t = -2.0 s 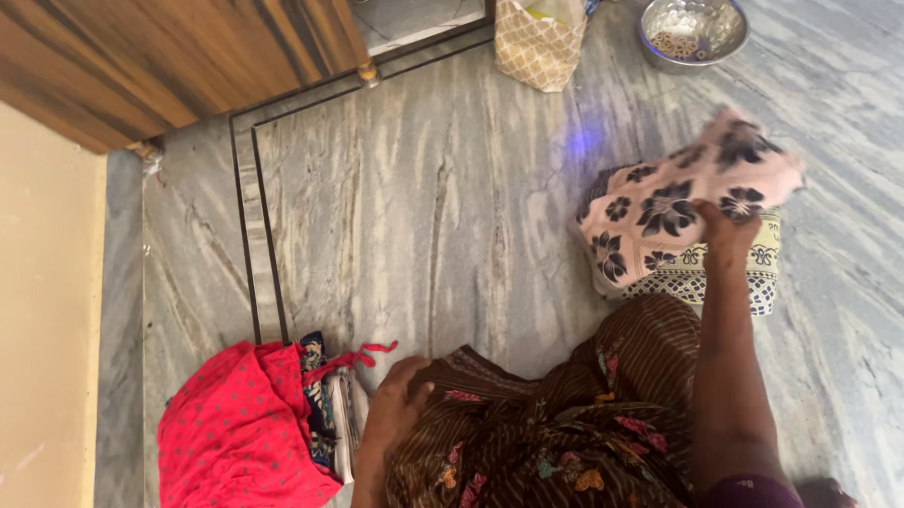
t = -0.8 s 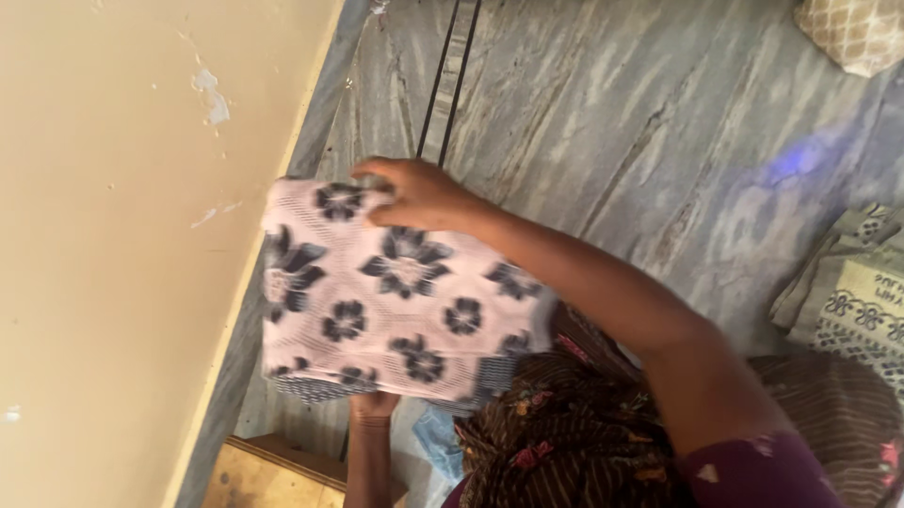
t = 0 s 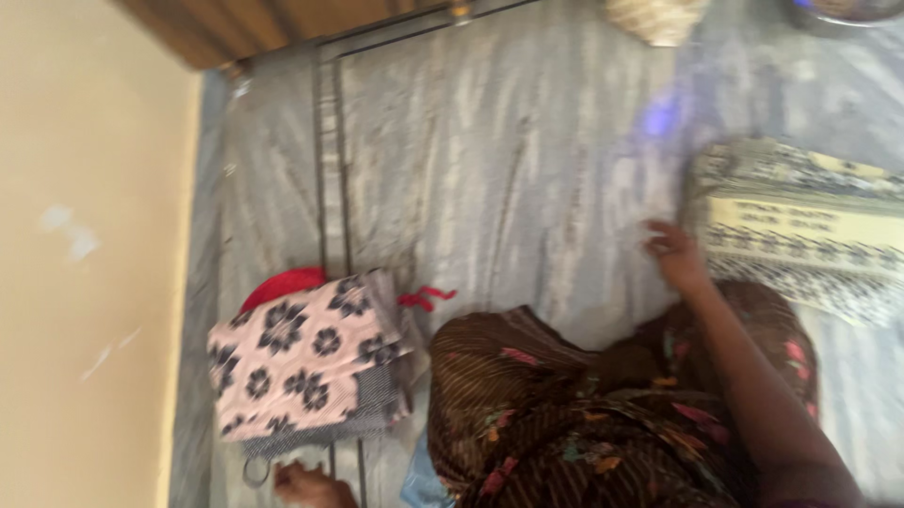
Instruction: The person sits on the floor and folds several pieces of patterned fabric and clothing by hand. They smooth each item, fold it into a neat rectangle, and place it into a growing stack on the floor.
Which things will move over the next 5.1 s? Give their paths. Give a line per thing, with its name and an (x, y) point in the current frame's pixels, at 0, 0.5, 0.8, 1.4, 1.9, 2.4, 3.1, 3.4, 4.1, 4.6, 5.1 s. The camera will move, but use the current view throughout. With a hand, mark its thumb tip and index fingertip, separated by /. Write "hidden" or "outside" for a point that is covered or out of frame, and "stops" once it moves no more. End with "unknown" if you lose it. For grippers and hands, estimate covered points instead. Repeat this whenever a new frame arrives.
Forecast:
yellow patterned blanket with lettering: (798, 226) (795, 239) (799, 241) (781, 232) (549, 241) (259, 372) (270, 384) (261, 378) (274, 362) (257, 372) (248, 376)
left hand: (281, 459)/(270, 460) (423, 313)/(423, 304) (485, 313)/(492, 305) (504, 322)/(510, 312) (434, 266)/(432, 250) (223, 451)/(202, 453) (251, 451)/(235, 466) (191, 393)/(156, 395) (217, 351)/(208, 353) (200, 363)/(152, 370) (203, 351)/(125, 340)
right hand: (642, 243)/(644, 222) (819, 273)/(816, 280) (787, 257)/(781, 260) (800, 230)/(804, 213) (613, 254)/(586, 196) (259, 317)/(223, 263) (315, 389)/(282, 360) (313, 385)/(286, 355) (302, 371)/(275, 345) (342, 333)/(311, 317) (552, 234)/(525, 215)

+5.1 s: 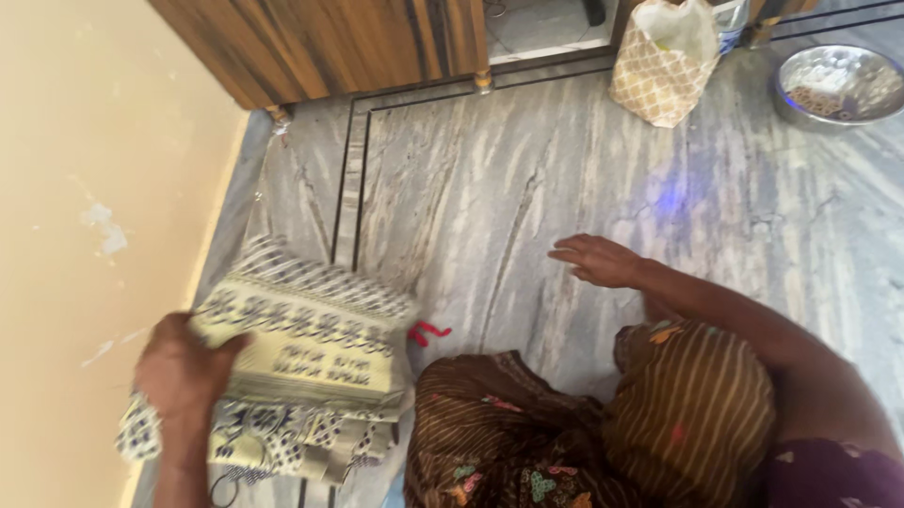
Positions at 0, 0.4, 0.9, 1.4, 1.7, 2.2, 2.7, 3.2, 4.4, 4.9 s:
pink cloth with black flowers: (305, 382) (305, 382) (305, 382) (305, 382) (305, 382) (304, 376) (298, 392) (300, 406) (530, 190) (574, 260)
yellow patterned blanket with lettering: (282, 367) (408, 306) (599, 216) (488, 250) stops
left hand: (248, 338)/(187, 318) (416, 279)/(390, 230) (558, 212)/(517, 175) (480, 319)/(466, 295) (355, 343)/(329, 328) (329, 338)/(333, 299) (299, 372)/(308, 331) (294, 384)/(289, 342) (460, 156)/(438, 118) (595, 271)/(589, 228)
right hand: (572, 273)/(549, 252) (596, 209)/(603, 176) (763, 142)/(779, 107) (554, 318)/(543, 298) (553, 324)/(539, 312) (542, 326)/(528, 318) (571, 263)/(559, 253) (515, 272)/(503, 263) (588, 258)/(574, 243) (590, 341)/(587, 341)

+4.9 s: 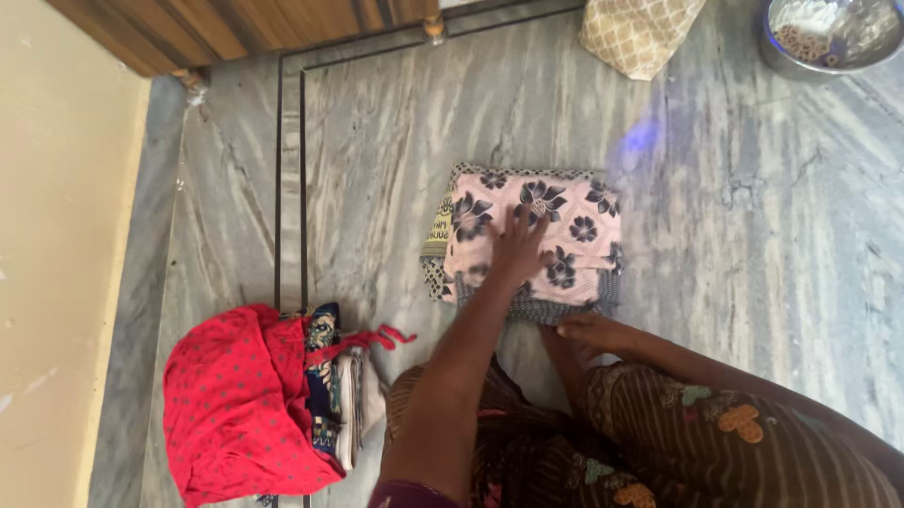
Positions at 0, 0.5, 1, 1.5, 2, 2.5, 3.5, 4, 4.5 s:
red polka-dot garment: (247, 402) (247, 402) (247, 402) (249, 405) (288, 328) (585, 251) (545, 229) (539, 227) (601, 332)
navy and teal patterned cloth: (323, 374) (323, 374) (323, 374) (323, 374) (323, 374) (323, 374) (323, 374) (323, 374) (266, 408)
left hand: (560, 249)/(551, 202) (402, 271)/(378, 247) (194, 381)/(156, 397) (212, 414)/(191, 435) (303, 314)/(306, 282) (516, 213)/(510, 167) (501, 275)/(465, 222) (483, 288)/(486, 247) (356, 352)/(313, 331)
right hand: (559, 326)/(556, 321) (551, 337)/(540, 326) (546, 345)/(534, 335) (528, 341)/(518, 334) (496, 293)/(485, 209) (627, 229)/(603, 167) (583, 273)/(568, 264) (595, 307)/(567, 289) (538, 295)/(519, 281)

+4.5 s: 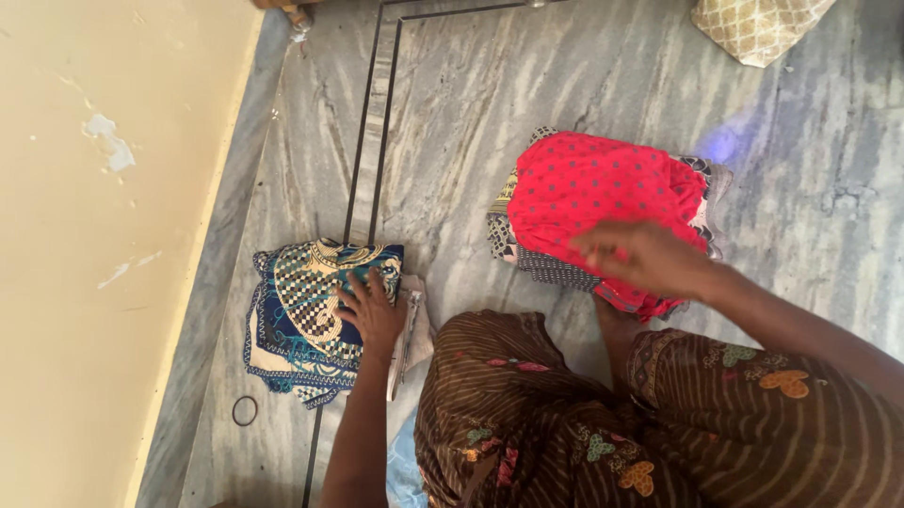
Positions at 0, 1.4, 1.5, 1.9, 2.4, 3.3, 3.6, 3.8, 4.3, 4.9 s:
navy and teal patterned cloth: (322, 317) (403, 187) (495, 179) (621, 210) (571, 279) stops
beige cloth with blue flowers: hidden hidden (349, 314) (349, 314) (349, 314) (339, 327) (338, 329) (330, 328) (468, 249) (613, 174)
left hand: (404, 294)/(369, 266) (322, 199)/(305, 173) (366, 175)/(358, 148) (552, 184)/(531, 137) (468, 247)/(444, 221) (372, 335)/(365, 318) (351, 331)/(346, 317) (326, 322)/(318, 311) (360, 271)/(364, 251) (486, 117)/(489, 110)
right hand: (595, 264)/(578, 249) (605, 217)/(624, 152) (660, 195)/(662, 137) (700, 252)/(711, 227) (647, 260)/(638, 229) (581, 322)/(561, 308) (579, 322)/(561, 309) (581, 321)/(563, 307) (608, 223)/(621, 174) (693, 213)/(744, 175)

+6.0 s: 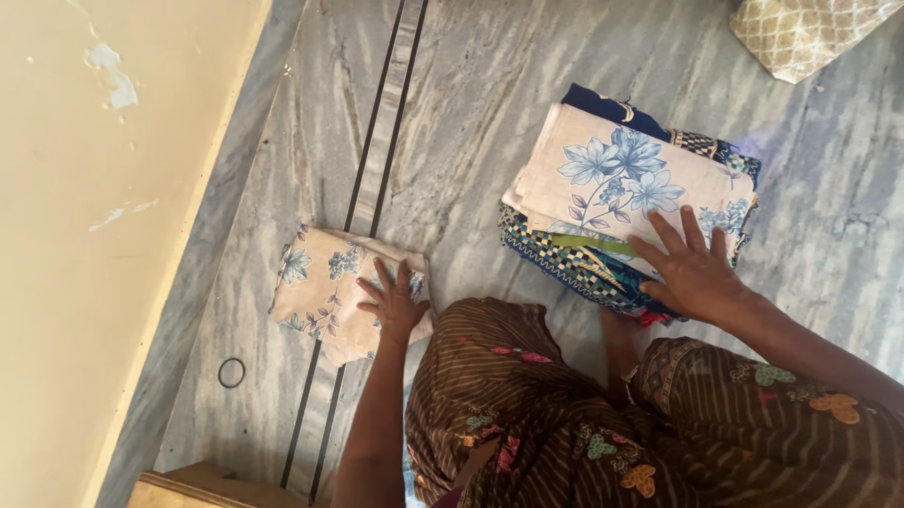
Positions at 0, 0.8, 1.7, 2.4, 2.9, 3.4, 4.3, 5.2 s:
beige cloth with blue flowers: (350, 286) (321, 295) (674, 163) (649, 179) (690, 261) stops
plain beige garment: (346, 351) (346, 351) (346, 351) (346, 351) (370, 285) (357, 263) (695, 136) (671, 165)
left hand: (427, 305)/(404, 263) (336, 281)/(332, 268) (550, 79)/(535, 27) (541, 181)/(523, 145) (427, 299)/(388, 261) (370, 255)/(348, 224) (570, 147)/(538, 84) (501, 168)/(496, 121)
right hand: (645, 288)/(634, 239) (637, 274)/(626, 239) (764, 193)/(771, 169) (668, 271)/(655, 209) (670, 273)/(652, 212) (669, 270)/(652, 214) (713, 217)/(788, 152) (687, 273)/(673, 207)

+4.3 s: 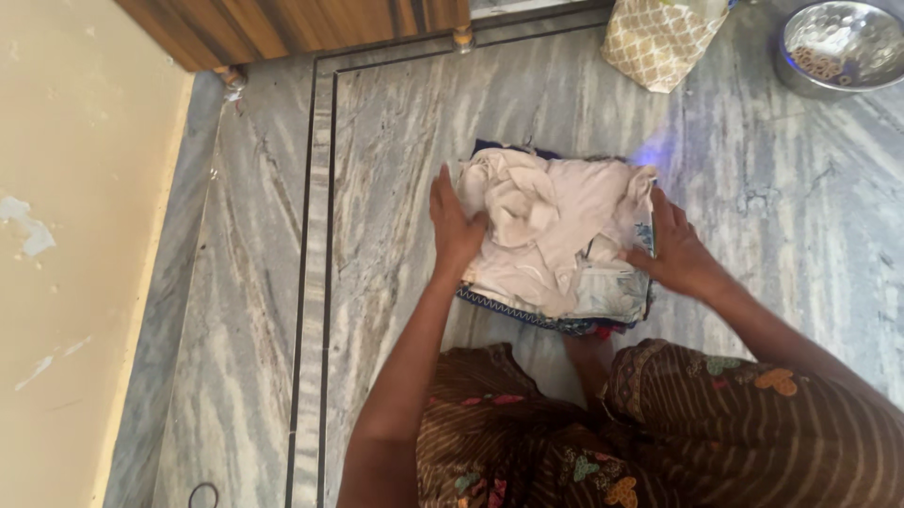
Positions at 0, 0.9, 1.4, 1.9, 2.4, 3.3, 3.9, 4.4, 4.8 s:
red polka-dot garment: (603, 332) (603, 332) (603, 332) (603, 332) (603, 332) (607, 341) (543, 319) (487, 339) (440, 357)
navy and teal patterned cloth: (523, 313) (523, 313) (523, 313) (523, 313) (523, 313) (527, 324) (462, 336) (380, 442) (372, 474)
beige cloth with blue flowers: (613, 289) (613, 289) (613, 289) (613, 289) (613, 289) (617, 296) (521, 280) (398, 354) (389, 357)
plain beige garment: (551, 226) (554, 231) (558, 230) (560, 232) (548, 231) (553, 237) (443, 249) (311, 374) (295, 398)
left hand: (483, 211)/(441, 163) (426, 242)/(411, 201) (559, 243)/(548, 202) (495, 222)/(458, 186) (430, 212)/(454, 213) (469, 266)/(460, 244) (374, 302)/(376, 287) (293, 452)/(304, 432) outside
right hand: (620, 248)/(661, 181) (616, 300)/(586, 244) (617, 299)/(586, 242) (617, 299)/(585, 241) (599, 298)/(583, 243) (631, 250)/(636, 251) (510, 228)/(509, 225) (431, 316)/(426, 300) (471, 326)/(462, 318)

